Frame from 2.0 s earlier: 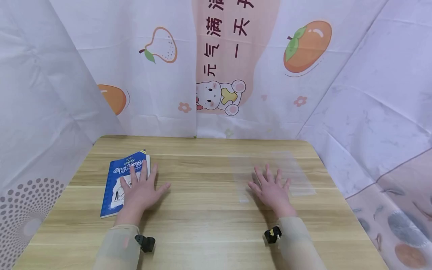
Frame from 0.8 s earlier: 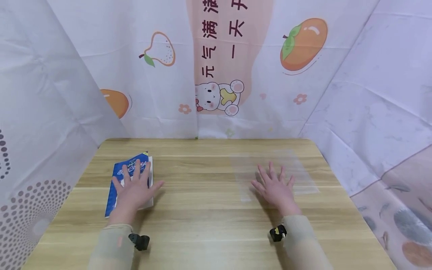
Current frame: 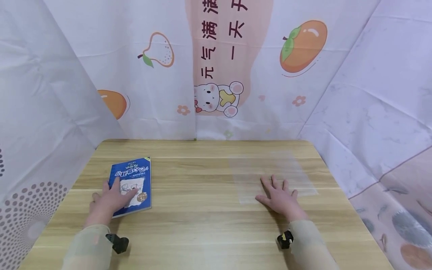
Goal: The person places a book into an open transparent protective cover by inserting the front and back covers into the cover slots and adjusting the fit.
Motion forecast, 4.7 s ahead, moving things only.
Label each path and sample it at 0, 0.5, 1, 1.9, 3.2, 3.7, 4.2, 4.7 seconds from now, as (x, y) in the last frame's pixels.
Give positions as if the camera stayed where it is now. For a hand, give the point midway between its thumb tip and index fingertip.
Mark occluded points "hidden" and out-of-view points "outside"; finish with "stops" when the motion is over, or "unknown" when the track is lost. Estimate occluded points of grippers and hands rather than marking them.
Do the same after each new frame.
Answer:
blue paperback book: (130, 185) (131, 185) (130, 185) (130, 187) (134, 179) (139, 174) (146, 171) (152, 171)
transparent plastic book cover: (272, 176) hidden hidden (269, 177) hidden (262, 179) (259, 180) (255, 182)
left hand: (128, 184) (128, 184) (125, 183) (118, 183) (121, 173) (126, 168) (134, 164) (141, 164)

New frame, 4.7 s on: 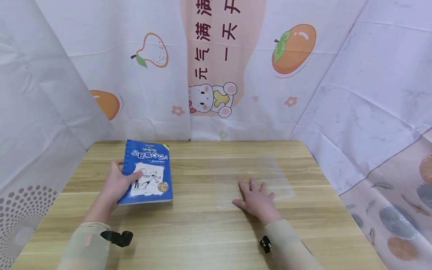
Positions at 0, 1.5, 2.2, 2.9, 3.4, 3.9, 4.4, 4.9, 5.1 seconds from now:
blue paperback book: (146, 172) (160, 169) (163, 167) (164, 167) (165, 167) (164, 167) (165, 167) stops
transparent plastic book cover: (250, 181) (238, 183) (234, 185) (229, 185) (228, 185) (225, 185) (223, 185) stops
left hand: (134, 165) (148, 161) (152, 160) (152, 159) (153, 159) (153, 160) (154, 160) stops
right hand: (241, 192) (229, 196) (224, 197) (221, 199) (221, 200) (222, 201) (224, 196) (241, 186) (249, 184)

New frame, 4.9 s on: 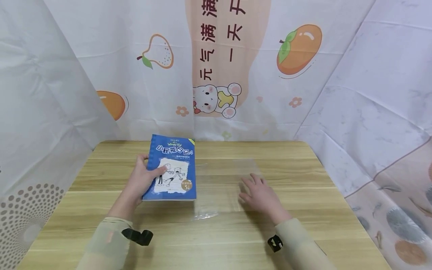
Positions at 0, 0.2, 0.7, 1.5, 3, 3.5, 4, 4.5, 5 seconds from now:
blue paperback book: (171, 167) (172, 168) (178, 169) (191, 173) (199, 178) (201, 179) (206, 180) (215, 182) (217, 187)
transparent plastic book cover: (225, 186) (225, 186) (221, 186) (217, 188) (204, 190) (201, 191) stops
left hand: (161, 160) (162, 160) (167, 162) (180, 167) (189, 173) (192, 174) (197, 174) (206, 176) (207, 181)
right hand: (245, 187) (253, 185) (265, 188) (259, 197) (244, 200) (241, 200) (245, 196) (252, 191) (249, 191)

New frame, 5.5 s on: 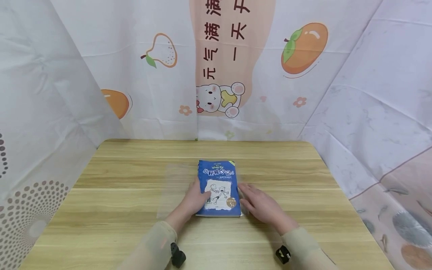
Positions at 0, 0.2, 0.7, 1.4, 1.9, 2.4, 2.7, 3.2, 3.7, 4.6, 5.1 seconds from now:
blue paperback book: (218, 188) (217, 188) (217, 188) (217, 189) (221, 189) (229, 187) (233, 188) (237, 188) stops
transparent plastic book cover: (200, 191) (200, 191) (199, 190) (199, 190) (203, 191) (209, 191) (214, 192) (217, 192) stops
left hand: (207, 184) (205, 187) (195, 194) (178, 200) (183, 202) (187, 203) (191, 205) (196, 206) (198, 206) unknown
right hand: (244, 193) (243, 193) (233, 196) (223, 210) (230, 209) (238, 207) (244, 207) (249, 207) unknown

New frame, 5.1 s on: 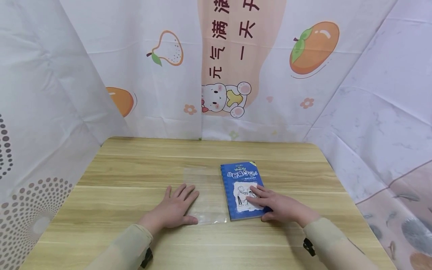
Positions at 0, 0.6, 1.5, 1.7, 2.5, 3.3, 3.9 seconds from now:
right hand: (258, 210) (262, 207) (258, 193) (256, 190) (247, 179) (231, 186) (225, 190)

